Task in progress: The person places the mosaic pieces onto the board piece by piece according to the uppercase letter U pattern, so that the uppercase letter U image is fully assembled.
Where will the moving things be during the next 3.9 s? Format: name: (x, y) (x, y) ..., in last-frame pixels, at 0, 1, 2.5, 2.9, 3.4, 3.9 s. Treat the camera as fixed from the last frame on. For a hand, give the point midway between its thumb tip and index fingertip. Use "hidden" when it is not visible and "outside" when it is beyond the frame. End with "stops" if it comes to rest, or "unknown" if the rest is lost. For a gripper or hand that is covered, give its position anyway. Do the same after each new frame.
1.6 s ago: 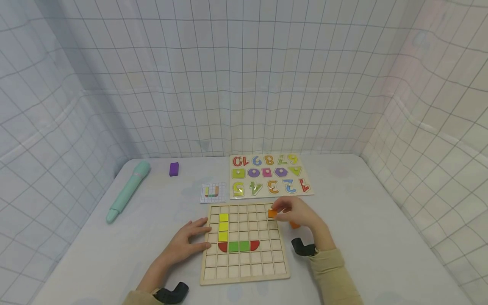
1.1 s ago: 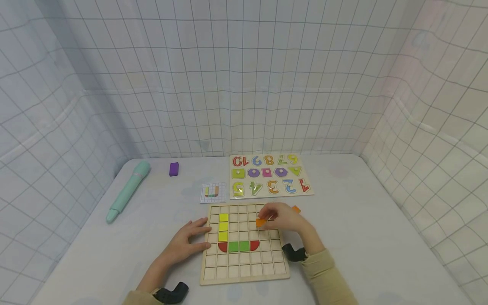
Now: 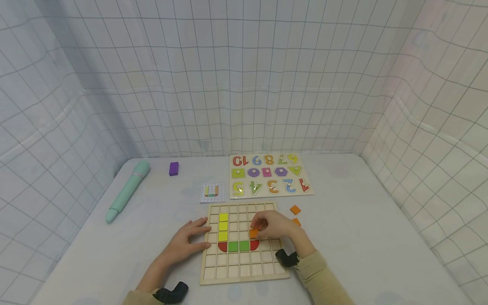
right hand: (247, 233) (247, 232) (276, 197) (279, 195) stops

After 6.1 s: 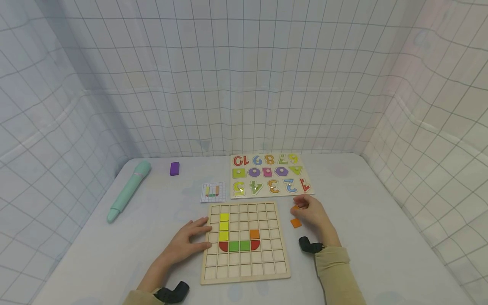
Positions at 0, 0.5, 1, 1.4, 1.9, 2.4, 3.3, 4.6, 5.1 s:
orange square mosaic tile: (296, 208) (296, 208) (295, 209) (292, 206) (281, 205) (266, 208) (254, 222) stops
right hand: (285, 205) (286, 207) (285, 207) (281, 205) (270, 204) (255, 209) (242, 223) stops

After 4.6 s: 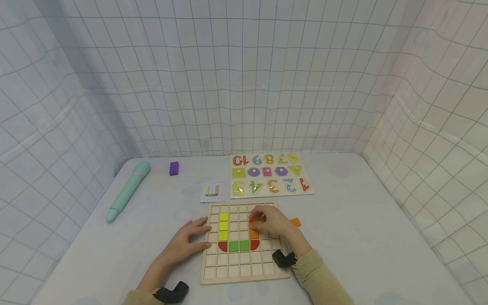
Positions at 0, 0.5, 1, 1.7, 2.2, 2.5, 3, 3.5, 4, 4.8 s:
right hand: (242, 224) (243, 223) (250, 217) (270, 209) (280, 207) (282, 208) (284, 210) (285, 213) (285, 215) (287, 218)

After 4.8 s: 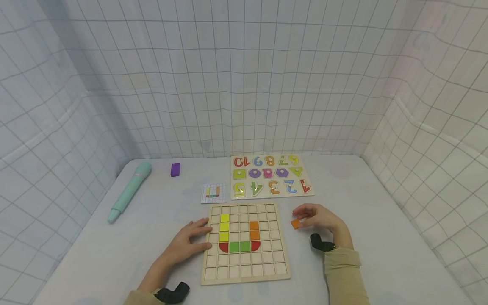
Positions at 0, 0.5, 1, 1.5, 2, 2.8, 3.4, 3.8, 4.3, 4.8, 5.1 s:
orange square mosaic tile: (296, 224) (296, 224) (296, 223) (294, 223) (293, 220) (289, 208) (267, 204) (258, 211) (255, 214) stops
right hand: (288, 219) (289, 220) (289, 222) (288, 221) (288, 220) (283, 210) (260, 206) (252, 212) (247, 215) stops

